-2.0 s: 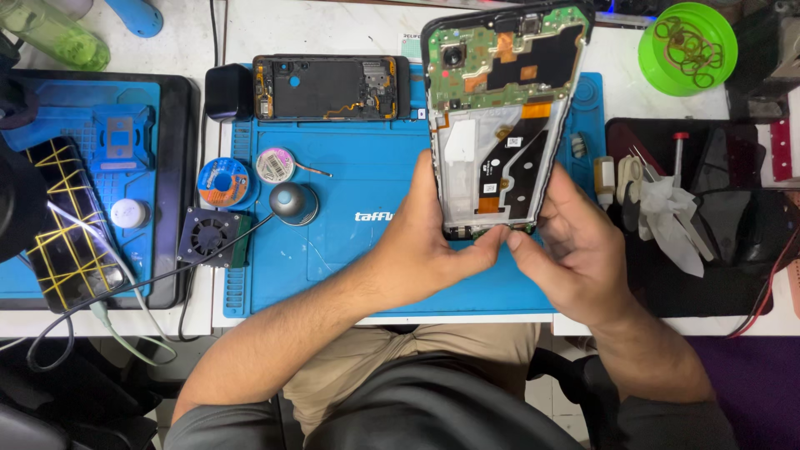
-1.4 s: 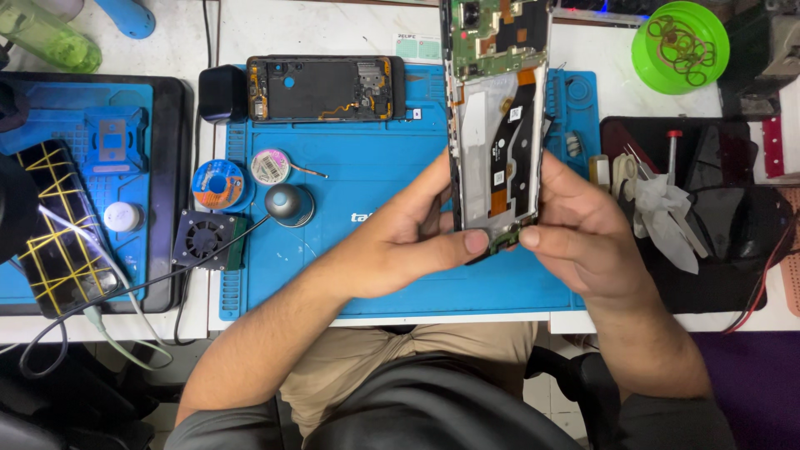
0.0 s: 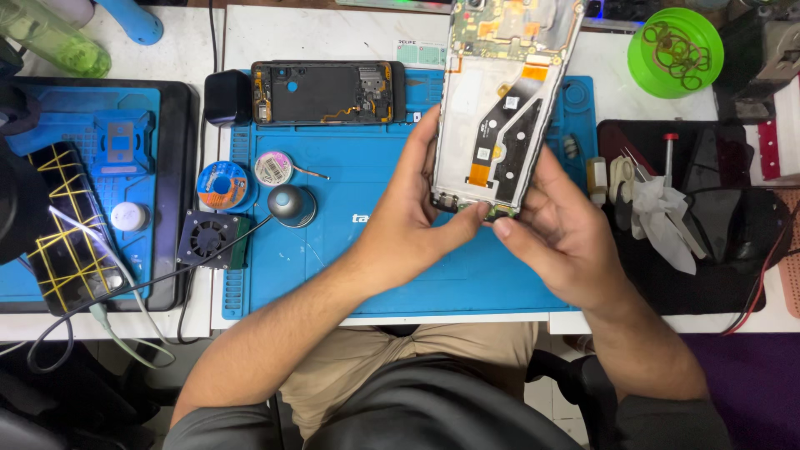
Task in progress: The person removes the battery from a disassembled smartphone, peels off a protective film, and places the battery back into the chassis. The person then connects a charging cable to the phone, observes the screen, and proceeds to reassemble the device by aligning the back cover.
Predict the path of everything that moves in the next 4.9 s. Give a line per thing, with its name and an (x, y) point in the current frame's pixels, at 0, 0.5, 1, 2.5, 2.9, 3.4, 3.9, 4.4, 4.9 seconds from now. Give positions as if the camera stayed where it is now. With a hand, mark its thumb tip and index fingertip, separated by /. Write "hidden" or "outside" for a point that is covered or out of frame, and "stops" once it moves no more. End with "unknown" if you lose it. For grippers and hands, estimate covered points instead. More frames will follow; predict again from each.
open smartphone chassis with green circuit board: (502, 100) (512, 110) (516, 117) (501, 105) (506, 107) (507, 110) (509, 112) (530, 128) (538, 136)
left hand: (481, 213)/(445, 101) (487, 220)/(442, 104) (492, 220)/(442, 123) (483, 208)/(446, 124) (487, 212)/(453, 125) (487, 215)/(457, 127) (485, 215)/(455, 123) (489, 226)/(469, 141) (492, 229)/(477, 146)
right hand: (503, 223)/(520, 132) (522, 220)/(531, 145) (513, 221)/(529, 146) (526, 202)/(533, 135) (526, 196)/(534, 140) (521, 198)/(532, 143) (528, 192)/(529, 152) (552, 172)/(547, 143) (564, 167)/(550, 149)

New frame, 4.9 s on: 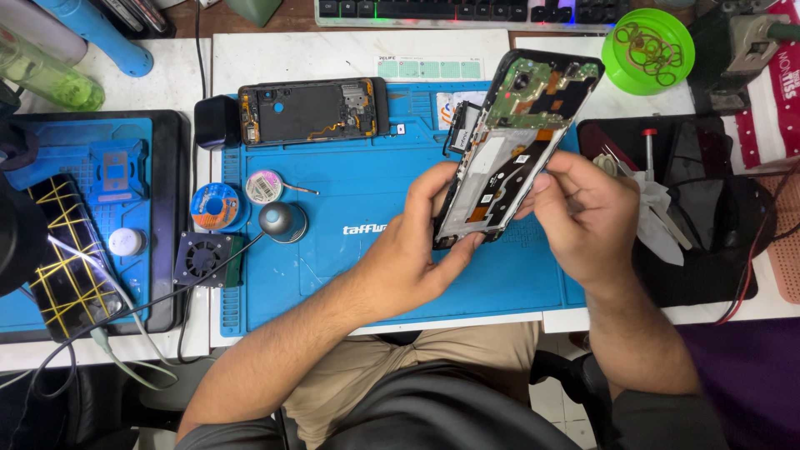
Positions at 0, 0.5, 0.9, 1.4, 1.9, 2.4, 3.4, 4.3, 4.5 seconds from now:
open smartphone chassis with green circuit board: (512, 150) (512, 159) (487, 192) (483, 199) (472, 220) (429, 291) (387, 257) (415, 314) (415, 314)
flat grey and black Infinix battery: (464, 126) (464, 126) (464, 126) (464, 126) (464, 126) (464, 126) (507, 145) (527, 191) (535, 191)
left hand: (476, 241)/(454, 163) (477, 247)/(466, 164) (474, 227)/(465, 187) (472, 230)/(467, 193) (466, 236)/(458, 187) (426, 300)/(417, 234) (382, 261)/(353, 224) (572, 190)/(553, 172) (584, 190)/(558, 181)
right hand: (541, 177)/(526, 161) (554, 165)/(548, 128) (506, 199)/(518, 156) (510, 188)/(509, 154) (503, 194)/(498, 159) (460, 260)/(446, 233) (505, 142)/(512, 111) (536, 207)/(571, 154) (544, 215)/(580, 161)

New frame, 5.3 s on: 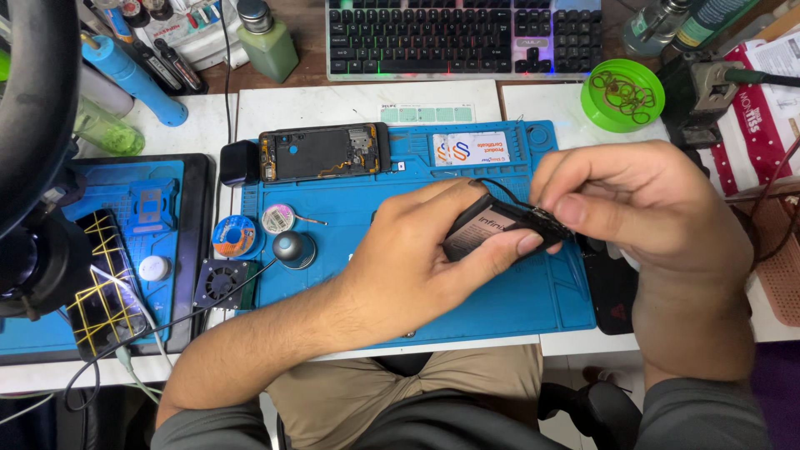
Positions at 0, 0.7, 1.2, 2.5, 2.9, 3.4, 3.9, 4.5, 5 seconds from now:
flat grey and black Infinix battery: (498, 230) (490, 219) (488, 217) (482, 221) (484, 213) (484, 193) (481, 194) (474, 181) (459, 227)
left hand: (527, 250)/(496, 223) (520, 249)/(495, 203) (516, 257)/(500, 199) (499, 258)/(491, 193) (500, 248)/(488, 195) (511, 214)/(498, 185) (503, 199)/(495, 170) (490, 187)/(483, 175) (476, 232)/(474, 223)
right hand: (565, 209)/(549, 223) (568, 218)/(547, 193) (558, 208)/(543, 188) (526, 220)/(525, 205) (529, 208)/(523, 192) (553, 179)/(551, 155) (539, 173)/(549, 152) (522, 178)/(517, 160) (496, 227)/(491, 217)

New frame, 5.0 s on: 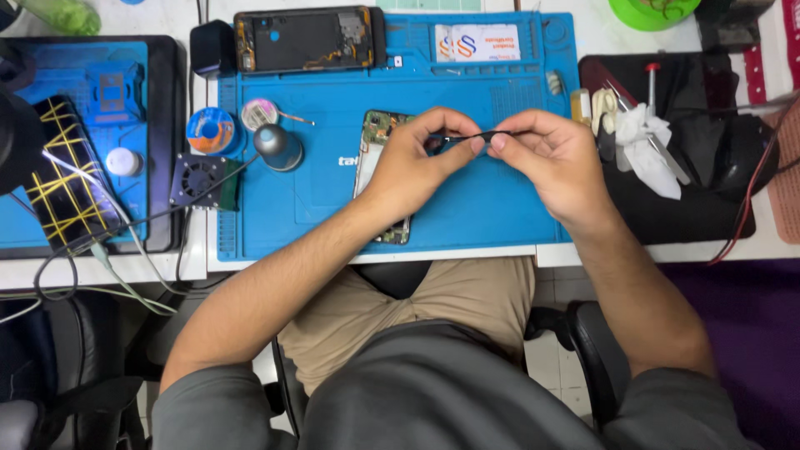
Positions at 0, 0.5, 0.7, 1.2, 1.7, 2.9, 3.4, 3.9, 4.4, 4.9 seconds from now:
flat grey and black Infinix battery: (460, 141) (471, 146) (471, 146) (473, 147) (469, 148) (467, 144) (474, 116) (453, 122) (455, 110) (507, 96)
left hand: (478, 146)/(476, 137) (474, 143)/(483, 133) (475, 142)/(485, 133) (474, 141)/(483, 128) (478, 146)/(479, 136) (469, 143)/(464, 131) (436, 45)/(474, 63) (462, 72)/(450, 77) (454, 55)/(451, 57) (414, 213)/(339, 153)
right hand: (499, 141)/(495, 131) (498, 145)/(500, 131) (498, 144)/(499, 132) (495, 141)/(493, 127) (493, 140)/(493, 130) (489, 126)/(489, 120) (506, 86)/(500, 65) (477, 97)/(472, 83) (476, 87)/(473, 63) (510, 47)/(516, 30)

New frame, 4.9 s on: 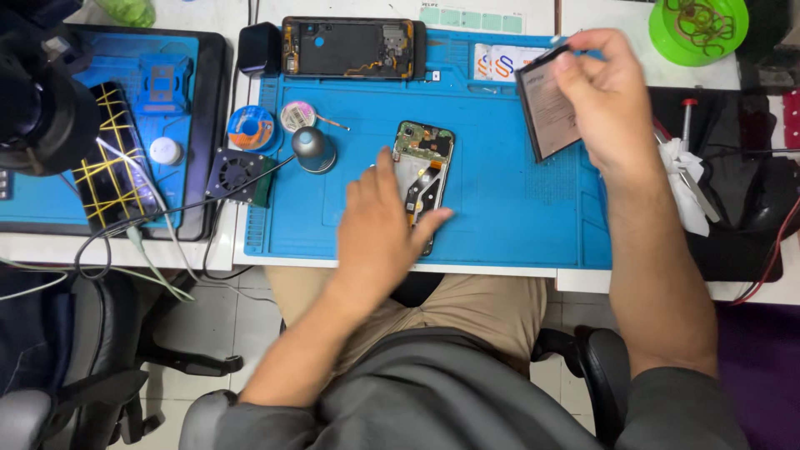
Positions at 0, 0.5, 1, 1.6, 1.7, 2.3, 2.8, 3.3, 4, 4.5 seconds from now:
open smartphone chassis with green circuit board: (419, 185) (423, 190) (423, 137) (446, 214) (448, 213) (446, 209) (446, 207) (458, 206) stops
flat grey and black Infinix battery: (552, 105) (532, 145) (538, 149) (545, 144) stops
left hand: (448, 213)/(382, 147) (423, 187)/(399, 138) (412, 156)/(393, 118) (409, 243)/(409, 164) (411, 243)/(417, 176) (416, 242)/(424, 194) (416, 240)/(424, 194) (416, 239)/(424, 191) stops
right hand: (562, 57)/(570, 39) (510, 168)/(531, 106) (510, 161)/(528, 99) (487, 254)/(478, 186) (489, 251)/(476, 188) (463, 250)/(442, 198) (463, 249)/(440, 196) (525, 242)/(524, 194) (523, 246)/(515, 195) (525, 245)/(516, 201)

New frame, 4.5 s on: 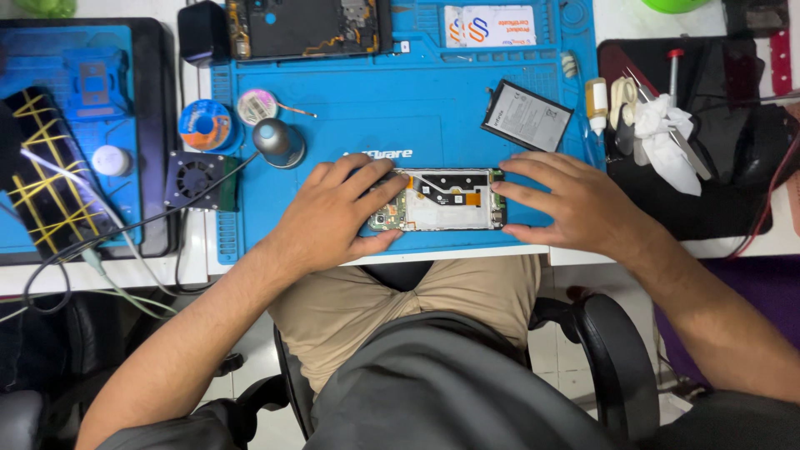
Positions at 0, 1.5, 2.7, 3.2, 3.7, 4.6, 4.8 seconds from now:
flat grey and black Infinix battery: (528, 119) (445, 202) (447, 202) (438, 203) (442, 199) stops
right hand: (508, 231)/(497, 186) (459, 239)/(445, 207) (470, 229)/(472, 167) (430, 254)/(406, 200) (430, 239)/(409, 185) (430, 238)/(413, 200) (431, 239)/(414, 202)

